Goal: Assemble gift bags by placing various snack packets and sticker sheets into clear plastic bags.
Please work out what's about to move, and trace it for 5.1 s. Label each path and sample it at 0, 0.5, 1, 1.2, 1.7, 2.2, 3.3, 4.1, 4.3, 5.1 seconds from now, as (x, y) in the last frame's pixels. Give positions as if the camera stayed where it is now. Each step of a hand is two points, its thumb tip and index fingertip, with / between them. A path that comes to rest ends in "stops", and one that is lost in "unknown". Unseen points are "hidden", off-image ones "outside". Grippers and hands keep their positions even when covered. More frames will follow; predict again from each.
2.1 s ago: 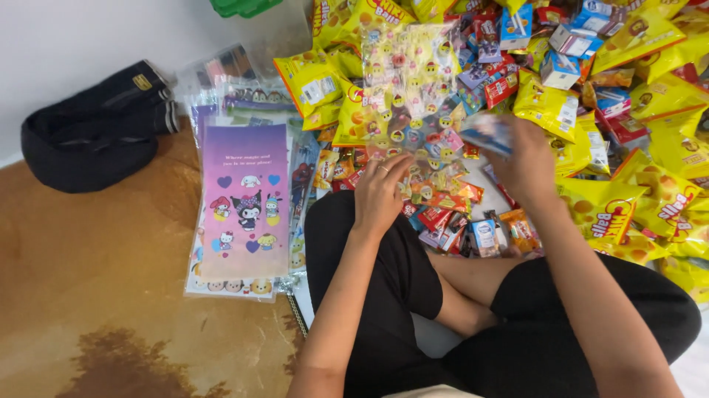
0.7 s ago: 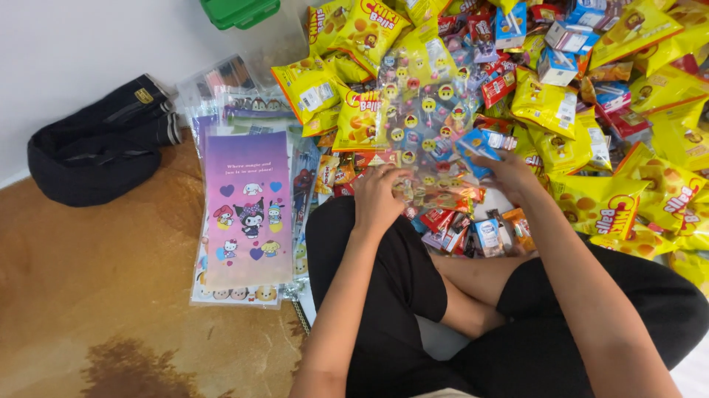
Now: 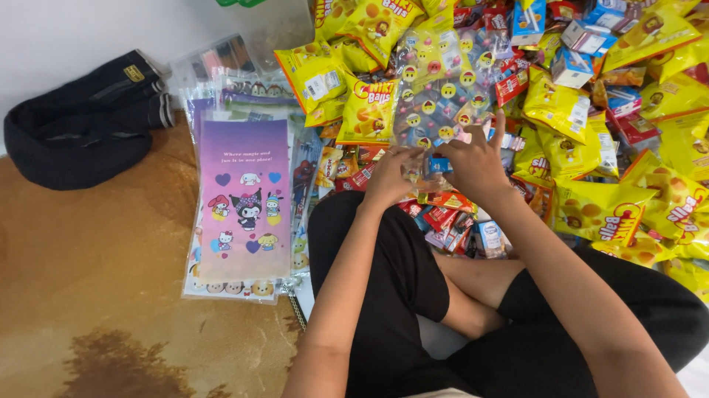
clear emoji-print gift bag: (443, 105) (449, 107) (451, 106) (451, 106) (452, 106) (450, 102) (456, 108) (473, 116) (463, 132) (466, 136)
small blue snack box: (441, 165) (442, 167) (446, 165) (445, 167) (445, 167) (441, 173) (432, 183) hidden hidden hidden
long orange wafer bar: (449, 200) (449, 200) (445, 199) (444, 197) (463, 175) (419, 142) (428, 155) (451, 168) (452, 184) (453, 176)
small orange snack packet: hidden hidden hidden hidden hidden hidden (475, 180) (473, 187) (477, 196) (432, 191)
left hand: (407, 184)/(424, 151) (403, 179)/(415, 149) (406, 178)/(414, 149) (406, 178)/(413, 149) (405, 175)/(415, 147) (403, 169)/(409, 146) (405, 170)/(411, 145) (422, 190)/(444, 161) (424, 203)/(451, 175) (429, 201)/(442, 176)
right hand: (449, 176)/(443, 155) (447, 178)/(446, 151) (455, 212)/(456, 191) (460, 219)/(465, 199) (466, 183)/(476, 169) (456, 154)/(471, 126) (505, 186)/(510, 188) (483, 203)/(491, 206) (496, 212)/(501, 212) (439, 201)/(440, 200)

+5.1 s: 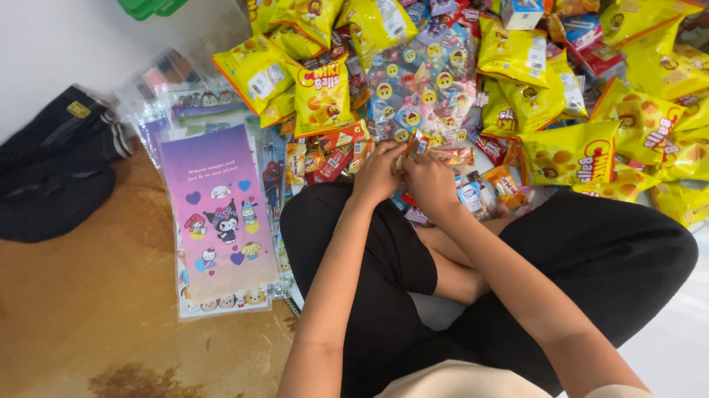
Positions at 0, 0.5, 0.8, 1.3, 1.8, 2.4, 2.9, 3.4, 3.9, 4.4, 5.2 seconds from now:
small orange snack packet: (401, 165) (407, 168) (407, 171) (406, 171) (406, 170) (407, 171) (412, 173) (409, 169) (409, 166) (408, 161) (415, 174)
left hand: (398, 176)/(407, 147) (396, 176)/(406, 145) (394, 178)/(407, 146) (393, 179)/(405, 147) (393, 180)/(406, 147) (394, 179)/(407, 146) (396, 180)/(409, 148) (395, 179)/(408, 147) (394, 177)/(408, 145) (390, 177)/(409, 150) (392, 183)/(417, 160)
right hand: (410, 173)/(411, 173) (479, 180)/(482, 171) (475, 182)/(479, 171) (477, 183)/(488, 167) (471, 180)/(477, 175) (497, 148)/(500, 142) (515, 181)/(523, 171) (509, 169)/(516, 166) (441, 180)/(445, 168) (437, 171)/(438, 153) (433, 161)/(445, 147)

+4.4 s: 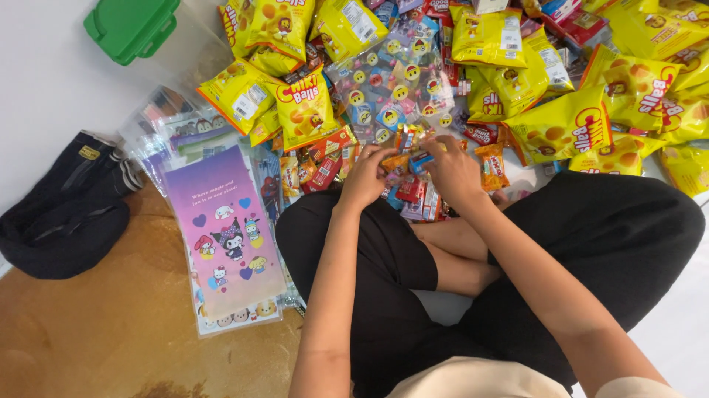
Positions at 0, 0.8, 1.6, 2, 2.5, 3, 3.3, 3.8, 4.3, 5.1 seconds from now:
clear emoji-print gift bag: (395, 95) (397, 98) (399, 99) (403, 98) (398, 96) (395, 94) (393, 98) (419, 107) (450, 122) (435, 109)
small blue snack box: (421, 163) hidden (427, 162) (427, 162) (426, 160) (425, 159) (422, 161) (417, 145) hidden hidden
small orange snack packet: (393, 161) (402, 173) (401, 168) (401, 168) hidden hidden hidden hidden hidden hidden
dark red snack packet: (480, 133) (480, 133) (472, 134) (482, 129) (406, 153) (398, 146) (391, 149) hidden hidden hidden
left hand: (378, 180)/(394, 150) (381, 185)/(402, 159) (385, 180)/(405, 157) (384, 175)/(396, 153) (383, 174)/(391, 149) (385, 174)/(389, 148) (375, 166)/(380, 137) (339, 114)/(370, 54) (358, 84)/(404, 21) (360, 96)/(383, 44)
right hand: (425, 167)/(423, 149) (419, 158)/(429, 142) (476, 150)/(488, 132) (478, 137)/(489, 126) (403, 153)/(399, 147) (444, 159)/(445, 140) (452, 139)/(457, 121) (522, 55)/(530, 42) (582, 41)/(591, 21) (549, 136)/(570, 101)

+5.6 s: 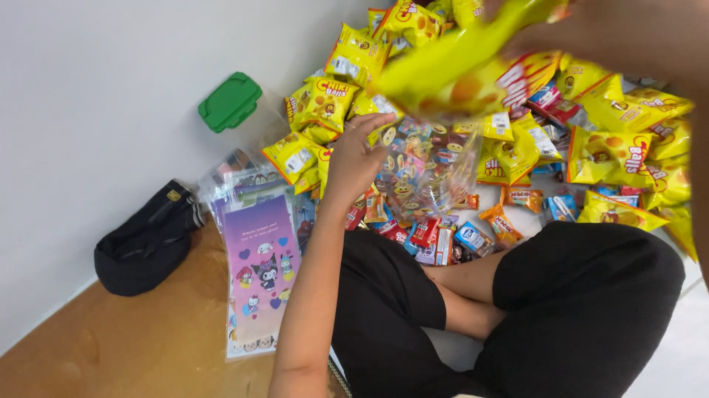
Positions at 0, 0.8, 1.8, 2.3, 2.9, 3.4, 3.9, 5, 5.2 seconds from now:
clear emoji-print gift bag: (427, 164) (425, 168) outside outside hidden hidden hidden hidden hidden
yellow Chiki Balls bag: (471, 72) (451, 165) outside outside hidden hidden hidden hidden hidden
right hand: (510, 48)/(534, 55) (478, 185)/(471, 142) outside outside (603, 188)/(621, 159) unknown

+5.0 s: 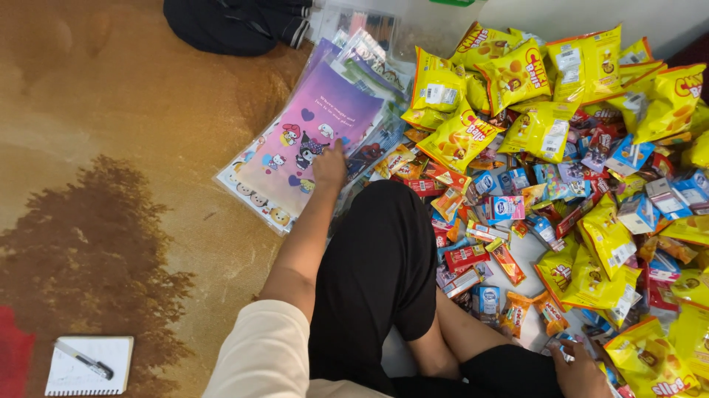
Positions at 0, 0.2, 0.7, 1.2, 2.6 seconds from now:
pink-purple Sanrio gift bag: (311, 140) (309, 135) (584, 233) (539, 243) (552, 238)
left hand: (339, 158)/(336, 144) (323, 152)/(328, 150) (482, 237)/(480, 243) (467, 220)/(492, 209) (495, 248)/(493, 242)
right hand: (552, 343)/(563, 347) (551, 346)/(563, 348) (539, 334)/(585, 314) (521, 318)/(530, 304) (490, 275)/(504, 277)

